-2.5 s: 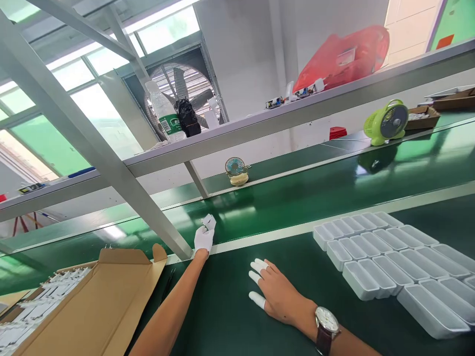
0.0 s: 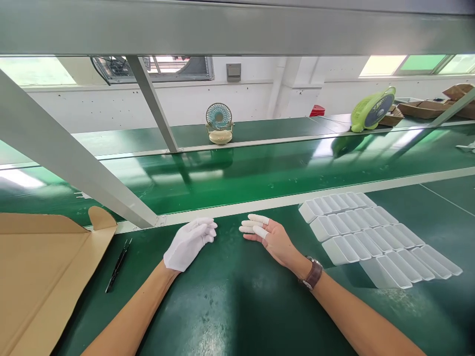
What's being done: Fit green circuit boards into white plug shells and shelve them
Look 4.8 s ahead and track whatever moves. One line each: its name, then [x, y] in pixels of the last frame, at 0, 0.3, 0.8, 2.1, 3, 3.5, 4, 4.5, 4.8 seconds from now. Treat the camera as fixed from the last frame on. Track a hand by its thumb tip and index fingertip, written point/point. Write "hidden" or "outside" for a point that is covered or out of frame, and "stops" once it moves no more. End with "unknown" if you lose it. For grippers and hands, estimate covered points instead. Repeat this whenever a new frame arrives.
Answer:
left hand: [208, 228]/[215, 224] [235, 282]/[250, 265] [215, 229]/[219, 227] [216, 232]/[219, 227] [214, 234]/[220, 230] [216, 234]/[221, 231] [265, 299]/[275, 269] [253, 247]/[253, 224] [234, 227]/[230, 209]
right hand: [254, 227]/[250, 217] [255, 224]/[251, 216] [257, 223]/[251, 216] [255, 228]/[251, 221] [235, 193]/[236, 184] [258, 202]/[251, 200] [268, 211]/[264, 202] [263, 218]/[256, 213] [258, 221]/[254, 217]

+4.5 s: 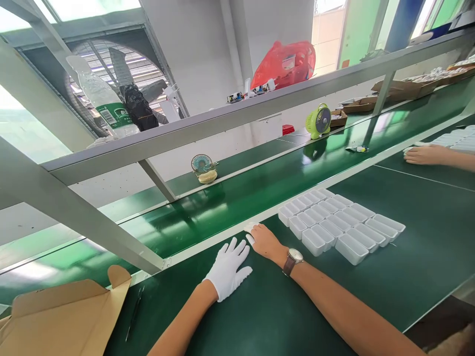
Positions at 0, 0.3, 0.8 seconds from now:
left hand: [245, 262]/[244, 243] [227, 250]/[223, 235] [230, 253]/[232, 243]
right hand: [250, 235]/[245, 233] [246, 239]/[244, 237] [242, 254]/[240, 248]

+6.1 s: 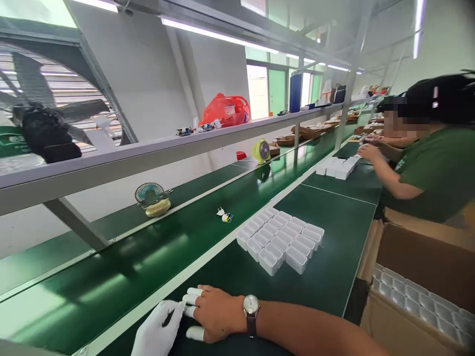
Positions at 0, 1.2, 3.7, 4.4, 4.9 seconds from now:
white plug shell: hidden [229, 268] outside outside outside
green circuit board with plug cap: [225, 216] [225, 216] [201, 323] [200, 325] outside
left hand: [181, 308]/[179, 315] [233, 267]/[234, 260] outside outside/[150, 343] outside/[144, 346]

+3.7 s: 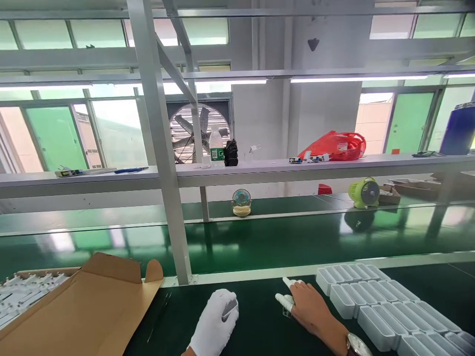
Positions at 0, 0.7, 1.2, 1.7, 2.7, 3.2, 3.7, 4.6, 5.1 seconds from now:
white plug shell: [230, 310] [237, 316] [234, 318] [234, 314] [246, 344] [247, 348] [247, 344] [241, 333] [237, 326]
green circuit board with plug cap: [286, 310] [282, 312] [253, 303] [256, 304] [251, 313] [250, 313] [249, 314] [245, 309] [243, 298]
left hand: [234, 313]/[237, 302] [245, 335]/[239, 295] [248, 349]/[239, 293] [244, 346]/[234, 292] [247, 352]/[252, 323] [249, 352]/[254, 326] [251, 347]/[255, 338] [251, 338]/[252, 321] [244, 319]/[246, 319]
right hand: [294, 300]/[290, 300] [296, 327]/[286, 296] [269, 326]/[259, 292] [273, 333]/[264, 303] [269, 350]/[257, 310] [268, 352]/[255, 312] [266, 353]/[253, 313] [266, 345]/[255, 313] [269, 353]/[252, 333]

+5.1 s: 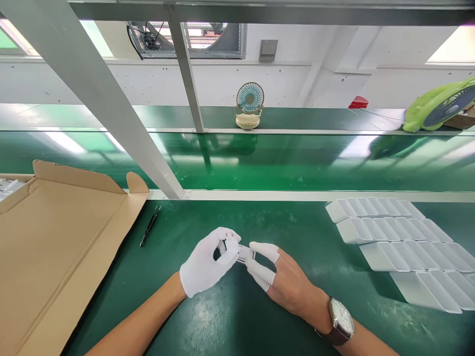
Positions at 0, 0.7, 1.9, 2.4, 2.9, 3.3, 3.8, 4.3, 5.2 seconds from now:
white plug shell: [227, 249] [229, 251] [244, 245] [244, 254] [239, 250] [240, 249] [241, 238] [241, 239] [245, 244]
green circuit board with plug cap: [237, 250] [239, 248] [241, 239] [243, 262] [237, 256] [236, 255] [237, 223] hidden hidden
left hand: [236, 245]/[238, 242] [245, 248]/[243, 241] [221, 257]/[227, 217] [233, 272]/[238, 253] [229, 273]/[234, 235] [228, 274]/[234, 247] [232, 259]/[226, 216] [236, 254]/[234, 227] [222, 240]/[234, 238]
right hand: [259, 270]/[245, 260] [254, 268]/[245, 253] [256, 264]/[241, 257] [248, 270]/[239, 251] [246, 269]/[236, 248] [247, 268]/[241, 245] [242, 253]/[243, 233] [245, 241]/[235, 239] [241, 247]/[229, 246]

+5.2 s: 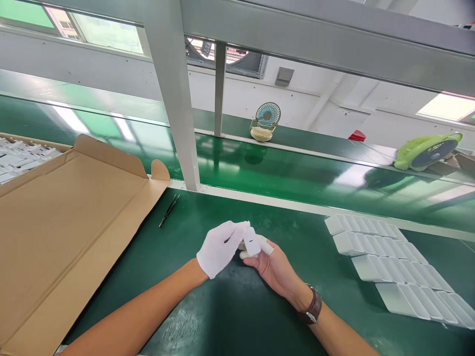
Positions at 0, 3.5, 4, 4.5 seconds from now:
white plug shell: [251, 241] [196, 159] [196, 159] hidden
white plug shell: hidden [344, 236] [247, 211] [250, 215]
left hand: [240, 229]/[248, 230] [345, 235]/[327, 238] [243, 210]/[241, 210] [250, 223]/[247, 199]
right hand: [256, 237]/[244, 236] [264, 234]/[260, 233] [266, 235]/[263, 229] [263, 242]/[256, 237]

